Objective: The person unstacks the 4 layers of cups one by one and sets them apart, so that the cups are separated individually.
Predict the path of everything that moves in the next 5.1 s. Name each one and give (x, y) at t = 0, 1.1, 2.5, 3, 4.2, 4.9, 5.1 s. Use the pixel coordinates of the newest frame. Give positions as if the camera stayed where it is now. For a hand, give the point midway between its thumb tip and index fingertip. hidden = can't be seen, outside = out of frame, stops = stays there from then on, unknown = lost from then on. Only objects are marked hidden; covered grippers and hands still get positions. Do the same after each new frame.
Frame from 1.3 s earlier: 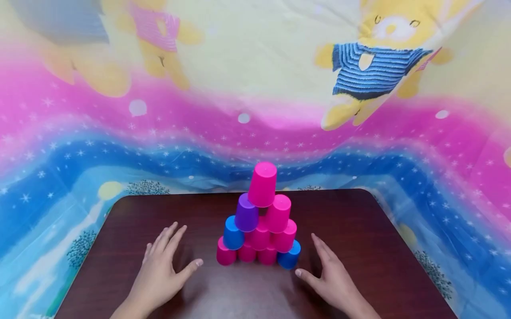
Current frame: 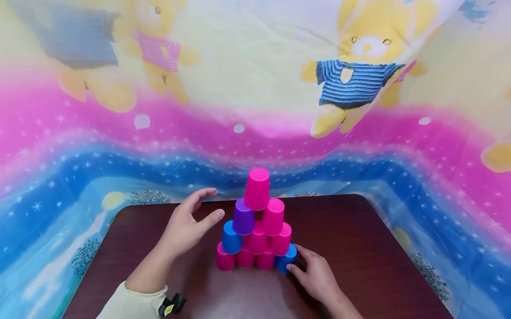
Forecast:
pink plastic cup: (257, 189) (257, 189) (230, 185) (218, 187) (185, 204) (170, 210) (166, 213)
left hand: (222, 202) (259, 190) (231, 186) (218, 188) (184, 205) (168, 210) (164, 213)

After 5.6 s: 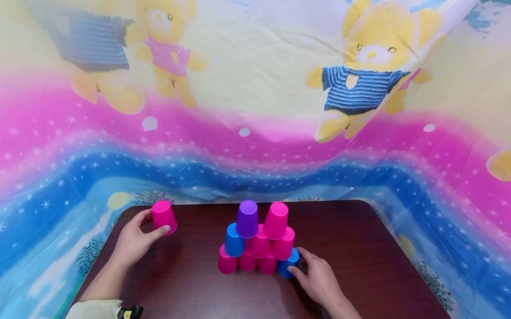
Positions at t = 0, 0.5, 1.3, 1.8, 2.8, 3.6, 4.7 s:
pink plastic cup: (164, 218) (155, 221) (144, 230) (142, 235) (142, 238) (145, 243) (145, 243)
left hand: (163, 218) (155, 222) (144, 231) (142, 235) (142, 239) (142, 233) (152, 218)

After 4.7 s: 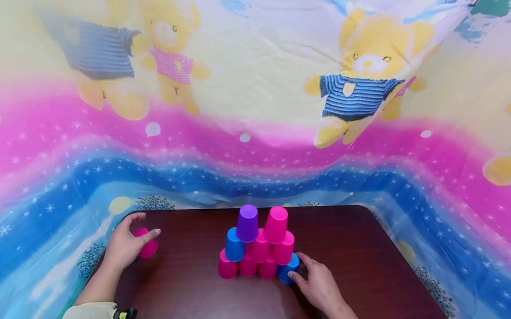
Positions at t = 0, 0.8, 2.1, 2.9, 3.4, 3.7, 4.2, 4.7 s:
left hand: (153, 222) (171, 217) (211, 224) (232, 224) (240, 225) (244, 225) stops

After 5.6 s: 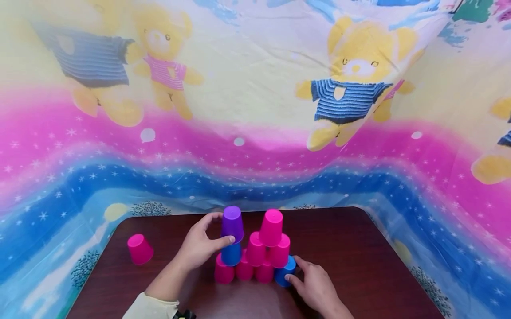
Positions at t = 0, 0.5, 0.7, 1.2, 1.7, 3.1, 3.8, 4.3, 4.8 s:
purple plastic cup: (232, 224) (224, 223) (220, 223) (209, 224) (199, 229) (173, 241) (164, 245) (158, 245) (153, 244)
left hand: (231, 227) (223, 227) (219, 226) (208, 227) (198, 232) (171, 244) (162, 248) (156, 249) (150, 248)

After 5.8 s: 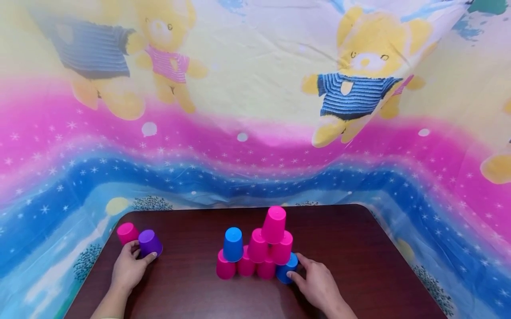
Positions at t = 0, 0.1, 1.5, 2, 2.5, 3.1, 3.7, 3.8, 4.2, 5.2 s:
left hand: (147, 247) (147, 248) (144, 238) (147, 232) (165, 224) (194, 225) (219, 221) (225, 221) (231, 222) (256, 224)

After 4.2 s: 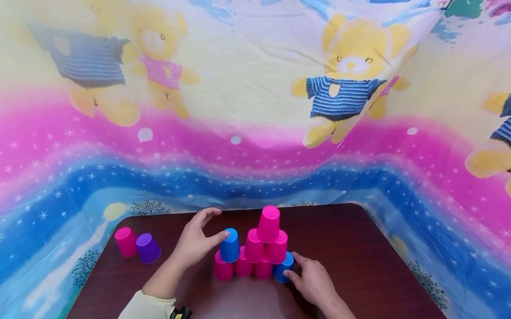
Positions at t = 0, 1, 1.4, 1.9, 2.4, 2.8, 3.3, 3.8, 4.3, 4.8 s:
pink plastic cup: (269, 224) (269, 224) (269, 224) (269, 224) (269, 224) (269, 224) (261, 221) (237, 218) (208, 217) (198, 225)
left hand: (227, 223) (251, 224) (259, 224) (265, 224) (270, 222) (271, 222) (263, 220) (239, 216) (208, 216) (198, 224)

